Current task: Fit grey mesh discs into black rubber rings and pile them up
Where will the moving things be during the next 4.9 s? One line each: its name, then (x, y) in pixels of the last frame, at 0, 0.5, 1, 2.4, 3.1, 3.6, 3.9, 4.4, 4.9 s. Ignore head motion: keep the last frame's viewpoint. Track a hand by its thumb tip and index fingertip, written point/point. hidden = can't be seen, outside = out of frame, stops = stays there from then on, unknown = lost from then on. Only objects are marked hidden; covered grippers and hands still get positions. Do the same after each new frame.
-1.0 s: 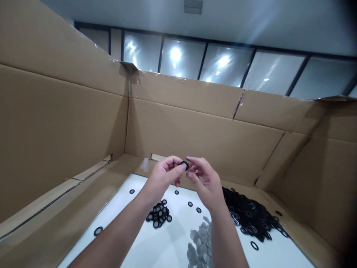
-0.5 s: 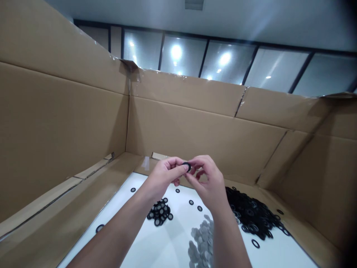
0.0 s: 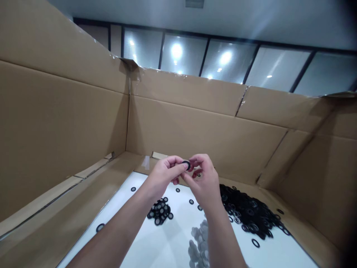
black rubber ring: hidden hidden (228, 208) (192, 190) (189, 190) stops
left hand: (190, 164)/(186, 169) (167, 199)/(165, 197) (167, 193)/(163, 192) (196, 196)/(192, 192) (193, 196)/(189, 191) (191, 197)/(187, 193) stops
right hand: (183, 170)/(189, 162) (224, 175)/(223, 174) (229, 211)/(226, 206) (211, 215)/(210, 214) (209, 222)/(207, 220) (208, 222)/(207, 221) (207, 222)/(207, 222) (208, 225)/(206, 223) (210, 226)/(204, 219)

